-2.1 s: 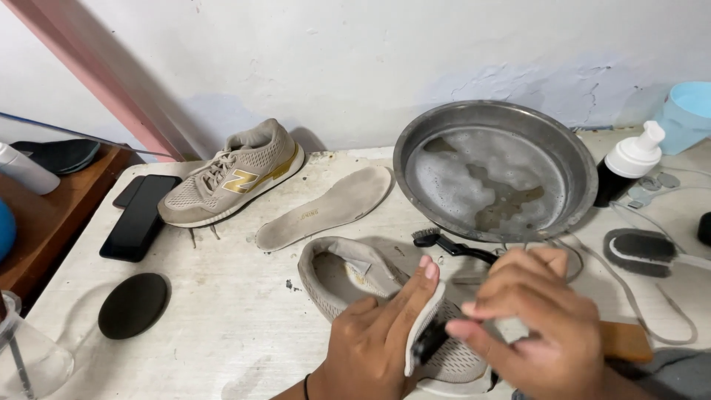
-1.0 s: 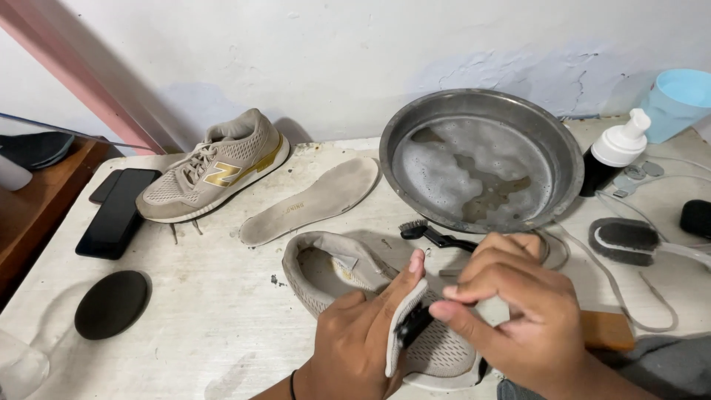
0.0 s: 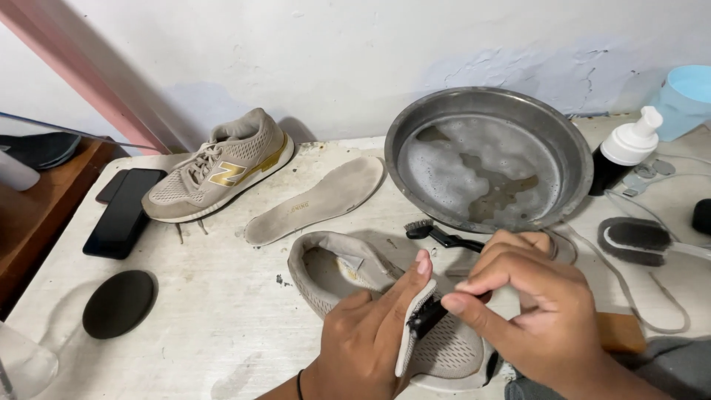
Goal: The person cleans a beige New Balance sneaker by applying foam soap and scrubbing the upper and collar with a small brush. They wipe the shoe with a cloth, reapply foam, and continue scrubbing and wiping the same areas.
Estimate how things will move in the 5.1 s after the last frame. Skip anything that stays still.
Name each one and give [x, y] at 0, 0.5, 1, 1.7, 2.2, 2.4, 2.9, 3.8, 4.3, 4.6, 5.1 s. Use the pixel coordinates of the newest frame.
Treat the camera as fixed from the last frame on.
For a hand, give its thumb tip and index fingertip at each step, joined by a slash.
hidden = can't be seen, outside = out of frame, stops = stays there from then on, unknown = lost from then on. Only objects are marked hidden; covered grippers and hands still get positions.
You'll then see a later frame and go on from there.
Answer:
small thin black brush: [467, 293] [464, 294] [468, 289] [457, 306] [466, 287] [454, 316] [464, 301] [452, 337] [451, 336] [458, 316] [467, 299]
right hand: [450, 294]/[471, 295] [450, 293]/[466, 296] [452, 288]/[470, 292] [446, 303]/[465, 303] [444, 294]/[467, 292] [440, 311]/[463, 310] [441, 304]/[470, 303] [435, 334]/[464, 325] [431, 336]/[461, 327] [444, 315]/[467, 315] [445, 304]/[470, 304]

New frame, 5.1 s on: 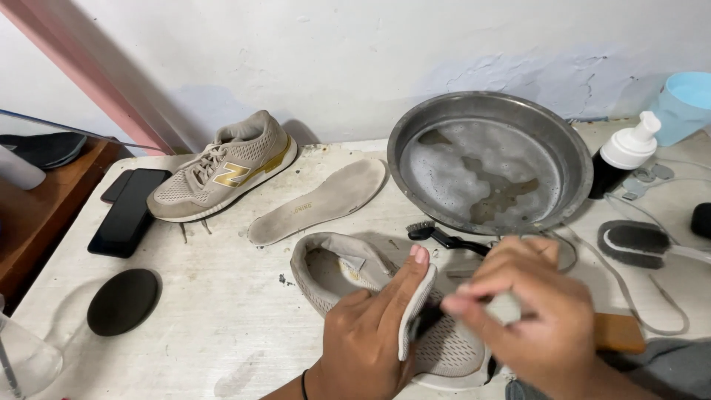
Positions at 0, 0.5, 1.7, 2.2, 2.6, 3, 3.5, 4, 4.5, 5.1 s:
beige sneaker without laces: [384, 308] [385, 308] [384, 307] [386, 308] [395, 306] [388, 310] [379, 300] [372, 296] [364, 301] [360, 296]
small thin black brush: [467, 296] [474, 287] [448, 338] [452, 343] [518, 275] [589, 226] [612, 250] [613, 295] stops
dark gray cloth: [650, 371] [650, 371] [650, 371] [650, 371] [650, 371] [650, 371] [650, 371] [550, 357] [620, 317] [336, 316]
left hand: [419, 316]/[419, 258] [415, 319]/[423, 262] [432, 323]/[423, 262] [432, 329]/[425, 268] [429, 333]/[432, 258] [400, 313]/[413, 255] [376, 309]/[408, 263] [375, 303]/[404, 260] [380, 307]/[407, 259] [408, 328]/[418, 311]
right hand: [445, 300]/[470, 301] [453, 293]/[478, 295] [436, 333]/[462, 326] [443, 332]/[470, 330] [489, 289]/[509, 289] [572, 205]/[588, 216] [586, 249]/[583, 258] [594, 380]/[554, 354] [647, 346]/[662, 340] [391, 314]/[370, 317]

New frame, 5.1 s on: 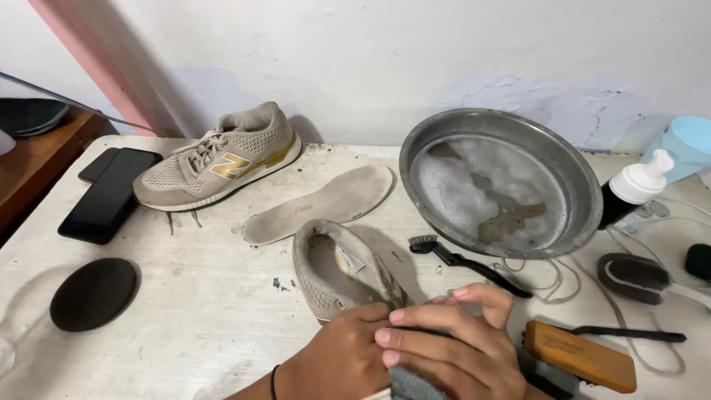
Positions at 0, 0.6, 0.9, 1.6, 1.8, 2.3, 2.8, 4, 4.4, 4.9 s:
beige sneaker without laces: [372, 314] [375, 321] [379, 319] [387, 314] [389, 313] [401, 316] [390, 312] [380, 322] [373, 326] [368, 324]
dark gray cloth: [428, 376] outside [560, 389] [609, 317] [574, 302] [654, 304] [566, 343] [597, 344] [485, 384] [455, 345]
left hand: [425, 354]/[433, 336] [407, 326]/[401, 353] [422, 360]/[391, 371] [430, 343]/[406, 355] [423, 342]/[424, 324] [416, 327]/[443, 281] [418, 345]/[418, 334] [337, 313]/[385, 307] [357, 339]/[387, 314] [342, 321]/[383, 307]
right hand: [417, 342]/[388, 341] [434, 358]/[391, 318] [440, 335]/[411, 283] [454, 322]/[440, 231] [446, 298]/[435, 226] [536, 264]/[460, 210] [457, 319]/[388, 303] [510, 296]/[441, 238] [403, 340]/[406, 314] [414, 321]/[408, 295]

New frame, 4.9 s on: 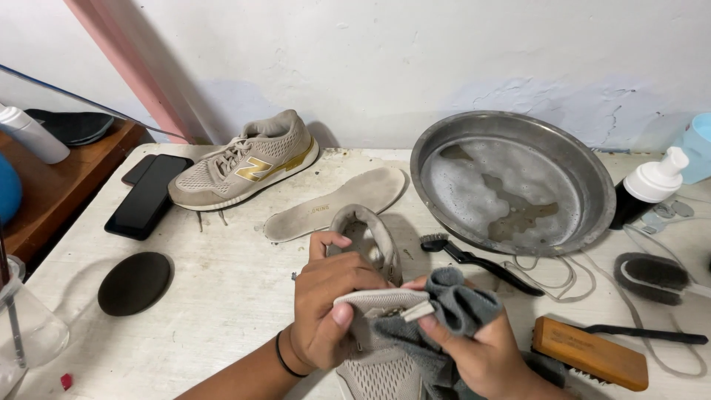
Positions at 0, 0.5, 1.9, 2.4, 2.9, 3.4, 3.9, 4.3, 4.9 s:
beige sneaker without laces: [373, 311] [378, 312] [375, 313] [382, 313] [384, 308] [385, 308] [396, 318] [388, 320] [384, 317]
dark gray cloth: [444, 322] [448, 300] [443, 345] [448, 335] [446, 330] [447, 345] [452, 345] [447, 338] [468, 315]
left hand: [348, 305]/[388, 298] [350, 274]/[373, 270] [406, 345]/[395, 316] [403, 302]/[416, 288] [417, 306]/[412, 300] [421, 317]/[408, 315] [418, 318]/[410, 321] [390, 290]/[379, 316] [360, 272]/[353, 303]
right hand: [421, 316]/[416, 292] [422, 280]/[424, 281] [415, 319]/[422, 322] [428, 313]/[423, 288] [418, 309]/[445, 329] [429, 325]/[431, 329] [423, 321]/[446, 341] [434, 319]/[407, 287] [457, 285]/[436, 241]

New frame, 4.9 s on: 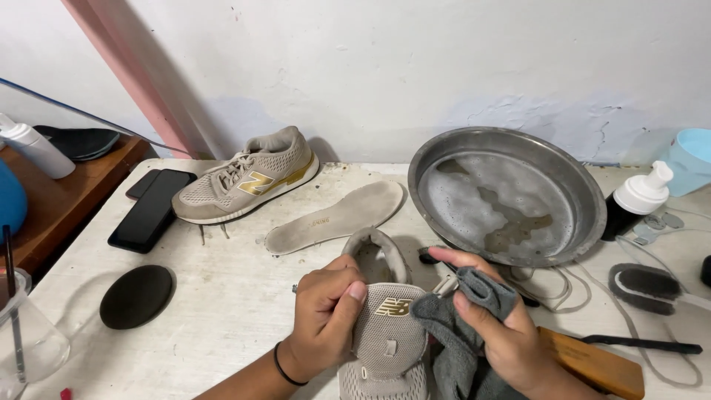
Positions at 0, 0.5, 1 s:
beige sneaker without laces: [382, 327] [384, 324] [389, 310]
left hand: [358, 283]/[352, 314] [386, 300]/[383, 305] [392, 308]/[391, 309]
right hand: [454, 295]/[433, 253] [449, 312]/[438, 272] [414, 317]/[432, 304]

